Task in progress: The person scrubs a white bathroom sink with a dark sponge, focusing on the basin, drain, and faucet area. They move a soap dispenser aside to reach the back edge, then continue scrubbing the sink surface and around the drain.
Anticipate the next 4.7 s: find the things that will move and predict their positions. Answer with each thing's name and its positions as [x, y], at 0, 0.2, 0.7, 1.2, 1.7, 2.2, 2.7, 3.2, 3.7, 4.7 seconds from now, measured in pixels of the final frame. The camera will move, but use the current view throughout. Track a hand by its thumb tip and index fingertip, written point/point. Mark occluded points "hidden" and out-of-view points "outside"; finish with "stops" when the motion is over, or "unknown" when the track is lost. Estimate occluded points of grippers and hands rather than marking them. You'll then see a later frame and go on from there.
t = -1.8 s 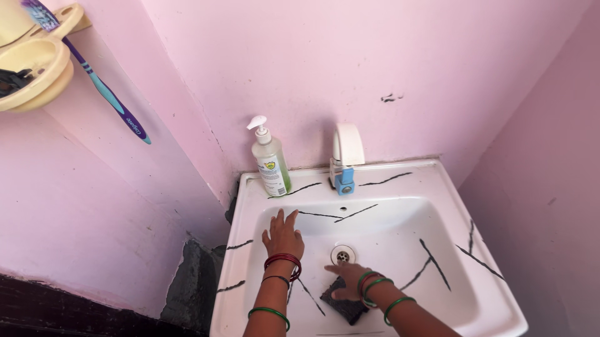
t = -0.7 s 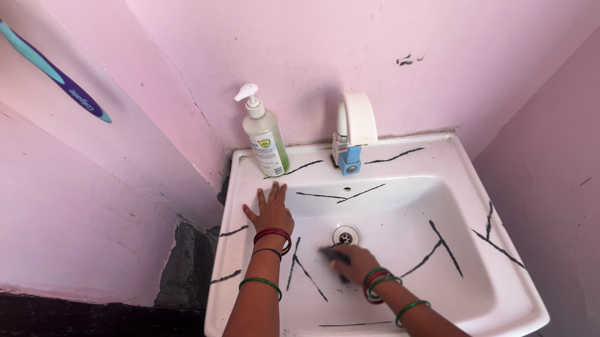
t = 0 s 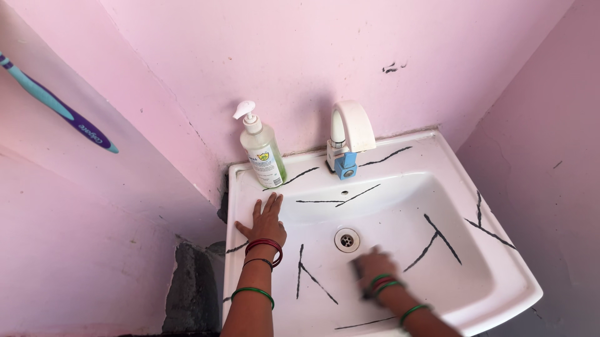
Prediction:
dark scrub sponge: [364, 275] [318, 298] [339, 285] [382, 255] [389, 240] [333, 265] [312, 300] [368, 310] [363, 325] [415, 251]
left hand: [276, 226]/[280, 195] [275, 226]/[279, 196] [279, 230]/[281, 201] [281, 229]/[278, 200] [282, 230]/[279, 201] [282, 231]/[281, 203] [282, 230]/[283, 204] [298, 247]/[301, 229] [310, 260]/[312, 245] [343, 202]/[324, 177]
right hand: [361, 285]/[357, 263] [318, 308]/[318, 290] [341, 296]/[338, 280] [383, 263]/[384, 245] [387, 256]/[386, 235] [336, 277]/[328, 258] [317, 310]/[316, 292] [352, 310]/[375, 311] outside/[360, 323] [408, 261]/[406, 248]

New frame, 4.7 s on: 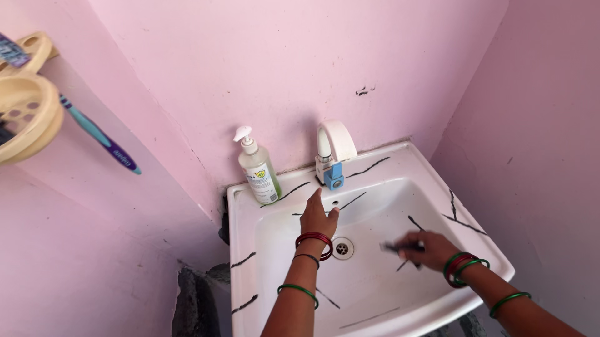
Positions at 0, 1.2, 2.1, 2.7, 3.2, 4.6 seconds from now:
dark scrub sponge: [405, 247] [352, 171] [388, 159] [383, 160] [402, 157] [355, 165]
left hand: [337, 209]/[318, 189] [345, 165]/[315, 150] [344, 171]/[319, 146] [344, 169]/[312, 146] [346, 171]/[312, 141] [344, 163]/[319, 140]
right hand: [400, 257]/[397, 246] [350, 193]/[342, 175] [379, 172]/[379, 154] [373, 173]/[373, 157] [398, 171]/[396, 157] [354, 180]/[347, 169]

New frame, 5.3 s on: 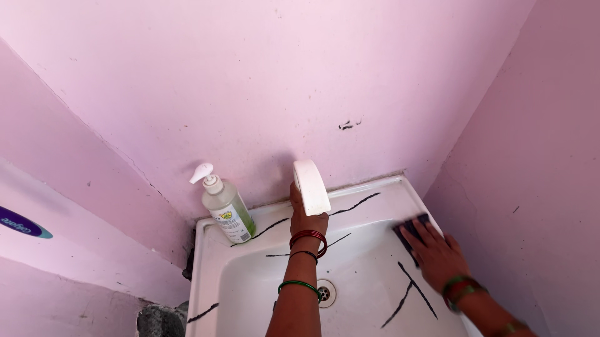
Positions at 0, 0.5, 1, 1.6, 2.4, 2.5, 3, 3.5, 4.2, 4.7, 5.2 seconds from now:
dark scrub sponge: [411, 233] [388, 196] [391, 203] [391, 206] [392, 203] [402, 221] [396, 214] [413, 230] [407, 214] [433, 258] [431, 257]
left hand: [321, 214]/[292, 179] [321, 206]/[293, 178] [340, 224]/[340, 191] [358, 231]/[357, 225] [352, 222]/[355, 218] [354, 218]/[354, 214] [350, 225]/[354, 212] [350, 229]/[353, 212] [351, 227]/[355, 213] [357, 227]/[355, 213] [357, 229]/[354, 207]
right hand: [417, 251]/[405, 227] [392, 206]/[383, 190] [397, 212]/[387, 194] [398, 215]/[386, 196] [401, 213]/[387, 194] [410, 234]/[398, 211] [404, 227]/[392, 204] [423, 244]/[406, 221] [413, 228]/[403, 207] [442, 276]/[426, 252] [434, 274]/[423, 247]

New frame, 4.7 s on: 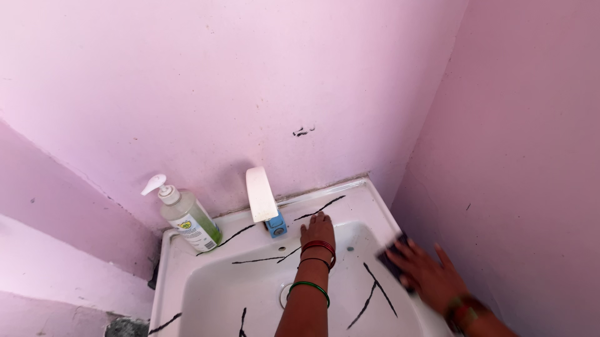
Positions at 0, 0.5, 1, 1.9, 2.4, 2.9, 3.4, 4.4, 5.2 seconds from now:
dark scrub sponge: [396, 259] [394, 258] [367, 210] [340, 210] [311, 217] [312, 209] [310, 222] [341, 221] [329, 270]
left hand: [326, 230]/[325, 216] [326, 232]/[324, 210] [322, 233]/[325, 213] [298, 216]/[295, 205] [292, 217]/[263, 195] [293, 227]/[264, 195] [290, 228]/[266, 198] [291, 227]/[265, 197] [285, 228]/[266, 199]
right hand: [402, 277]/[390, 253] [396, 275]/[387, 248] [371, 224]/[365, 202] [349, 225]/[332, 208] [317, 231]/[304, 215] [308, 229]/[305, 216] [307, 235]/[307, 220] [341, 234]/[333, 215] [319, 284]/[319, 263]

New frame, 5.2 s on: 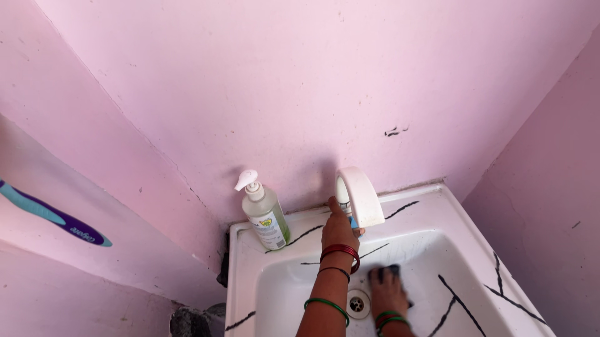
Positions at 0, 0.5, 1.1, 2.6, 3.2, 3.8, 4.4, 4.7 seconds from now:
dark scrub sponge: [385, 278] [365, 302] [341, 331] hidden [389, 246] [357, 199] [354, 202] [348, 183]
left hand: [353, 232]/[331, 200] [358, 234]/[331, 200] [319, 253]/[306, 225] [313, 262]/[312, 234] [320, 208]/[314, 202] [323, 173]/[365, 187] [306, 176]/[359, 182] [302, 179]/[343, 189]
right hand: [375, 292]/[374, 270] [343, 322]/[336, 305] outside/[334, 330] outside [394, 241]/[389, 232] [361, 199]/[348, 178] [365, 206]/[349, 182] [353, 185]/[344, 177]

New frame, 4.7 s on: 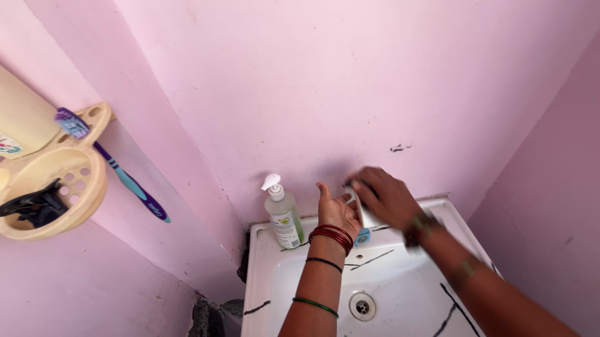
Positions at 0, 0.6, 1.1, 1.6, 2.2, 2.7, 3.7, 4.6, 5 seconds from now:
dark scrub sponge: [356, 186] [356, 191] [344, 174] [357, 191] [362, 207] [371, 186] hidden [386, 207] [378, 193]
left hand: [318, 182]/[352, 195] [312, 184]/[346, 196] [316, 181]/[342, 194] [317, 178]/[354, 182] [317, 180]/[355, 182] [359, 179]/[342, 179] [363, 182]/[335, 178] [355, 180]/[344, 175] [354, 181]/[345, 176]
right hand: [360, 187]/[353, 181] [355, 191]/[350, 182] [348, 169]/[344, 173] [356, 190]/[350, 185] [361, 208]/[352, 197] [360, 169]/[354, 184] [361, 177]/[350, 185] [383, 204]/[378, 186] [380, 190]/[366, 178]

